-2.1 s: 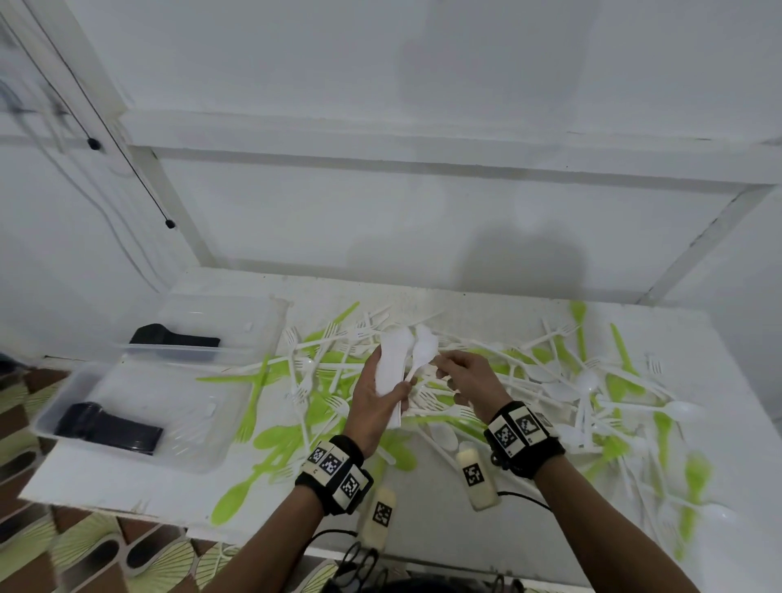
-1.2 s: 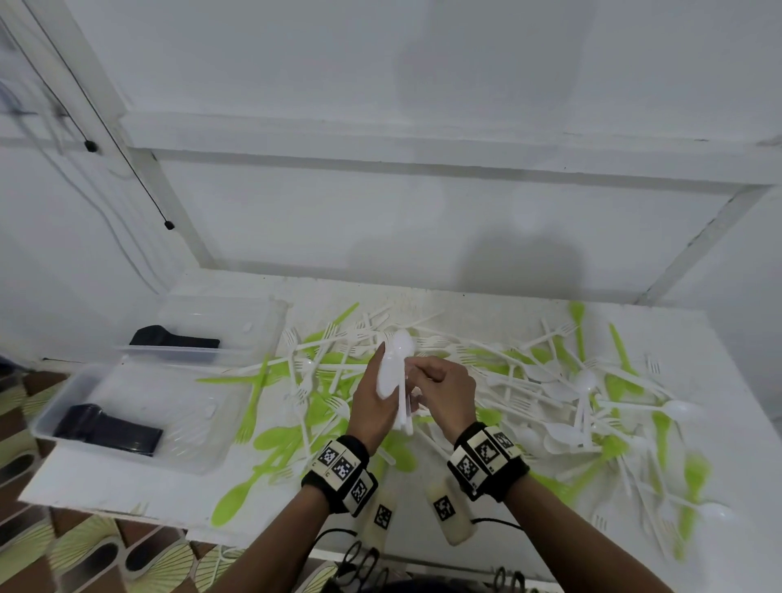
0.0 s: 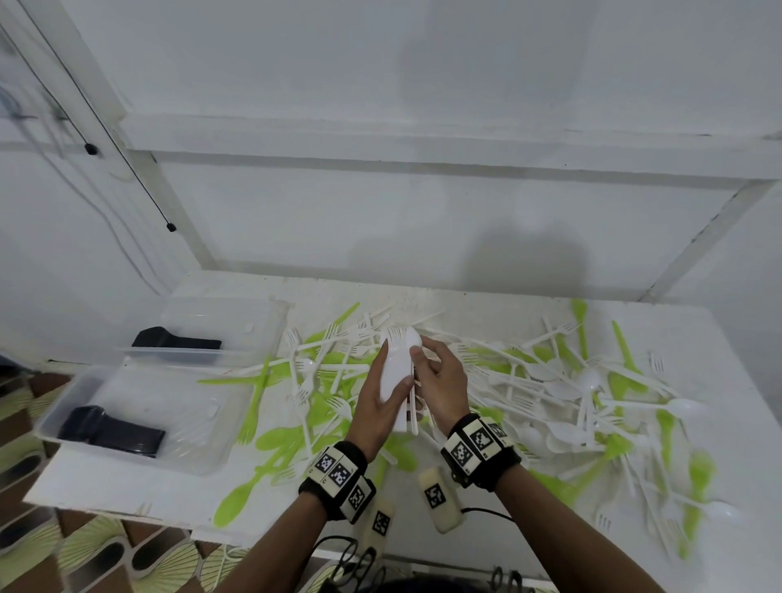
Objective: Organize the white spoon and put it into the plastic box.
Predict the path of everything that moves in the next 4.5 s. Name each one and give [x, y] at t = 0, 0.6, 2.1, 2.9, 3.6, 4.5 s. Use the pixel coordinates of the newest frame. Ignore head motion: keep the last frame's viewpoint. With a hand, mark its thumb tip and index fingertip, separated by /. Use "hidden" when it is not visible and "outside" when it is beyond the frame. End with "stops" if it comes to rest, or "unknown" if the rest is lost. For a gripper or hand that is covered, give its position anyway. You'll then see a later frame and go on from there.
stack of white plastic spoons: [398, 366] [400, 374] [329, 326] [103, 388] [105, 401] [123, 401]
left hand: [409, 376]/[385, 341] [424, 397]/[390, 347] [325, 418]/[309, 374] [90, 447]/[65, 397] [91, 451]/[82, 415] [85, 449]/[76, 417]
right hand: [415, 346]/[416, 340] [414, 356]/[412, 353] [319, 336]/[343, 339] [115, 409]/[124, 360] [125, 418]/[131, 393] [140, 423]/[138, 385]

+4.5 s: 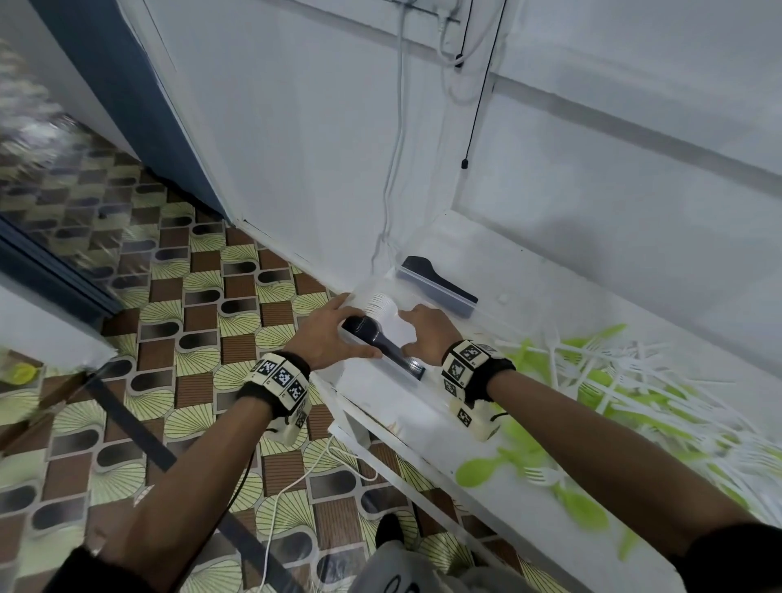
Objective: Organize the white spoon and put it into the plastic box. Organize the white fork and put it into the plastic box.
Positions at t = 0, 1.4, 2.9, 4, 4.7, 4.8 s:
left hand: [380, 356]/[364, 317] [536, 399]/[531, 385] [685, 474]/[694, 456] [709, 540]/[721, 544] [693, 490]/[678, 469] [693, 479]/[681, 456]
right hand: [402, 346]/[403, 308] [632, 383]/[603, 376] outside outside [755, 539]/[729, 515] [743, 534]/[709, 500]

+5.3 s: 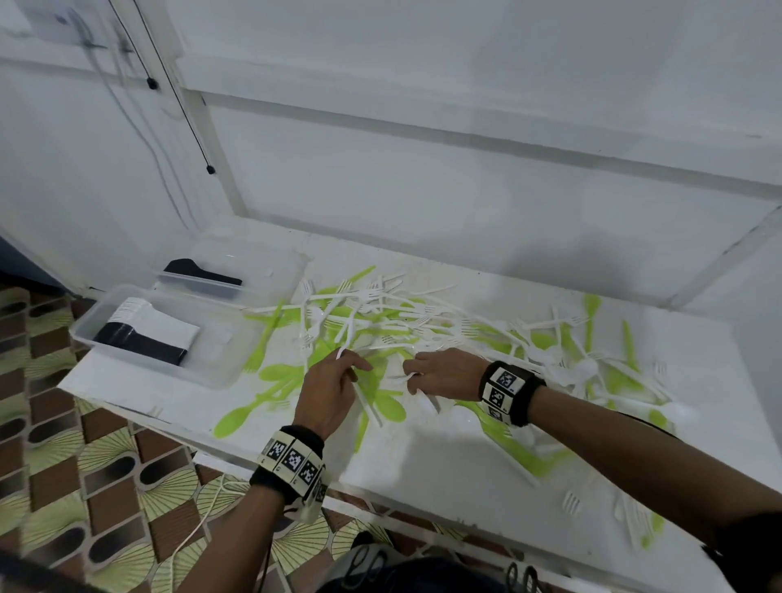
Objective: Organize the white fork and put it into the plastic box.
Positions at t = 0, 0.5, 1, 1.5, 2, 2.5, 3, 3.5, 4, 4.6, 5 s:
bunch of white plastic spoons: [346, 342] [377, 339] [464, 371] [476, 380] [428, 336] [394, 331] [410, 321] [426, 328] [434, 335] [440, 335] [450, 340]
bunch of white plastic spoons: [430, 394] [430, 329] [554, 343] [557, 399] [490, 385] [480, 366] [473, 380] [482, 354] [488, 364] [503, 384] [490, 391]
left hand: [337, 383]/[367, 374] [378, 367]/[397, 366] [464, 413]/[465, 407] [461, 414]/[462, 411] [458, 355]/[453, 355] [428, 355]/[420, 345] [444, 344]/[440, 330] [453, 354]/[460, 359] [436, 353]/[453, 365] [467, 350]/[450, 368] [467, 357]/[455, 373]
right hand: [437, 380]/[414, 383] [412, 323]/[426, 325] [515, 339]/[541, 353] [551, 390]/[533, 383] [465, 392]/[467, 394] [471, 379]/[460, 362] [456, 377]/[451, 387] [464, 365]/[459, 365] [479, 381]/[471, 378] [472, 379]/[474, 386] [470, 369]/[459, 372]

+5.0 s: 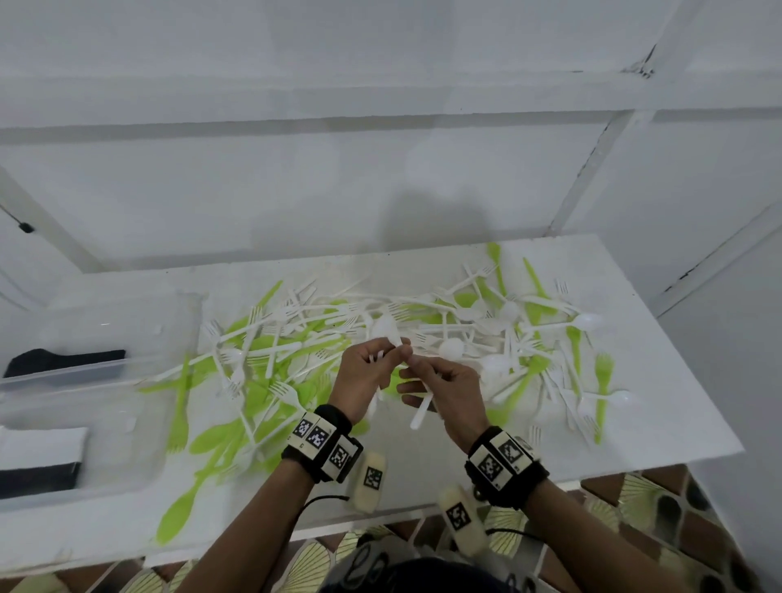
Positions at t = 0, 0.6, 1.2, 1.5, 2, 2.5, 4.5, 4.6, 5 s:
bunch of white plastic spoons: [386, 335] [397, 328] [415, 314] [481, 280] [477, 287] [511, 272] [321, 310] [321, 319] [353, 315]
bunch of white plastic spoons: [440, 369] [440, 381] [472, 345] [531, 325] [542, 304] [525, 329] hidden [411, 351] [462, 258]
left hand: [408, 346]/[401, 364] [415, 341]/[415, 349] [434, 317]/[431, 338] [490, 292]/[487, 310] [447, 318]/[475, 325] [515, 287]/[529, 297] [327, 346]/[342, 342] [324, 352]/[340, 349] [351, 342]/[376, 339]
right hand: [415, 356]/[405, 362] [426, 349]/[418, 355] [449, 339]/[456, 341] [520, 314]/[508, 318] [545, 321]/[526, 324] [521, 336]/[507, 349] unknown

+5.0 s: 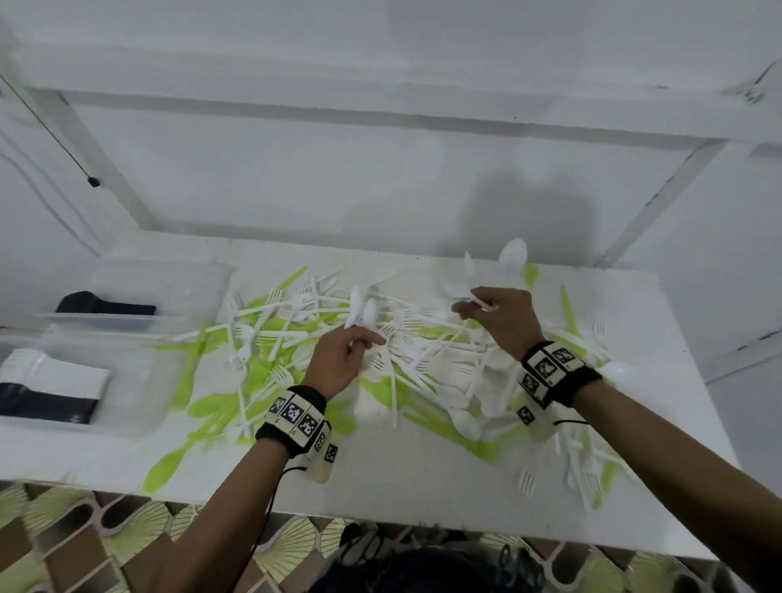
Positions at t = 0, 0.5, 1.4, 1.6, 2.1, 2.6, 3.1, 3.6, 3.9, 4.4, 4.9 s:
bunch of white plastic spoons: [362, 315] [380, 316] [433, 350] [455, 372] [456, 358] [407, 307] [379, 299] [445, 355] [456, 358] [458, 352] [455, 325]
bunch of white plastic spoons: [484, 279] [453, 290] [505, 254] [527, 272] [542, 319] [499, 320] [472, 323] [513, 319] [526, 335] [543, 336] [542, 336]
left hand: [355, 342]/[380, 345] [380, 345]/[401, 355] [435, 391]/[440, 382] [436, 414]/[449, 398] [435, 402]/[436, 396] [390, 331]/[417, 339] [367, 328]/[392, 337] [434, 391]/[443, 373] [430, 381]/[442, 375] [433, 384]/[441, 374] [448, 354]/[445, 351]
right hand: [457, 304]/[465, 311] [452, 315]/[455, 290] [482, 278]/[491, 273] [508, 287]/[508, 278] [517, 332]/[524, 338] [486, 344]/[470, 347] [463, 360]/[442, 344] [501, 338]/[498, 355] [501, 358]/[514, 370] [515, 364]/[530, 375] [530, 340]/[523, 373]

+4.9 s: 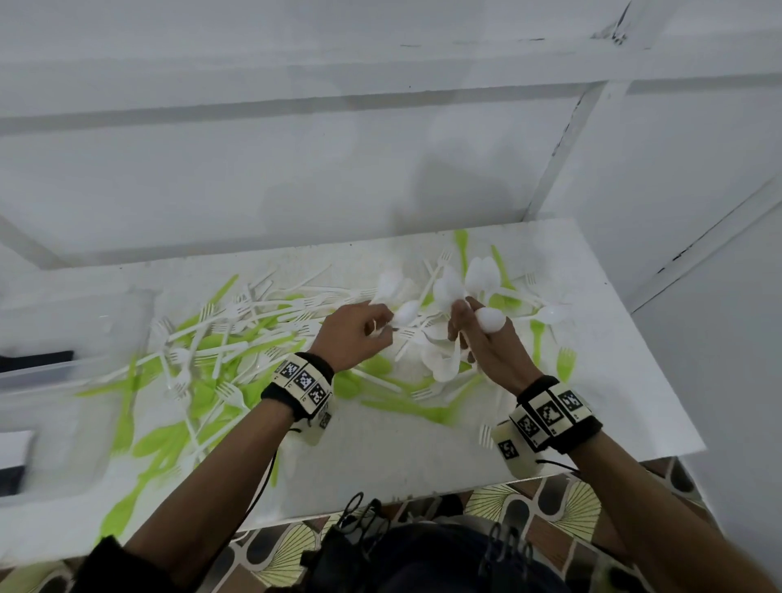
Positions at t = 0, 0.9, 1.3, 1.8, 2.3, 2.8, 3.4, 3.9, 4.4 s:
bunch of white plastic spoons: [391, 303] [337, 287] [334, 295] [346, 303] [358, 307] [347, 293] [352, 293] [351, 299] [396, 291]
bunch of white plastic spoons: [469, 296] [437, 339] [441, 315] [447, 281] [450, 287] [431, 334] [417, 352] [450, 287] [474, 286]
left hand: [390, 332]/[387, 330] [343, 299]/[360, 311] [340, 320]/[335, 325] [338, 332]/[343, 323] [352, 336]/[349, 326] [348, 334]/[339, 325] [367, 333]/[350, 326] [360, 324]/[366, 329] [411, 321]/[414, 317]
right hand: [458, 302]/[459, 335] [451, 382]/[434, 349] [418, 361]/[422, 328] [429, 302]/[433, 322] [437, 307]/[430, 313] [438, 366]/[451, 359] [451, 373]/[426, 368] [438, 293]/[443, 342] [442, 307]/[455, 291]

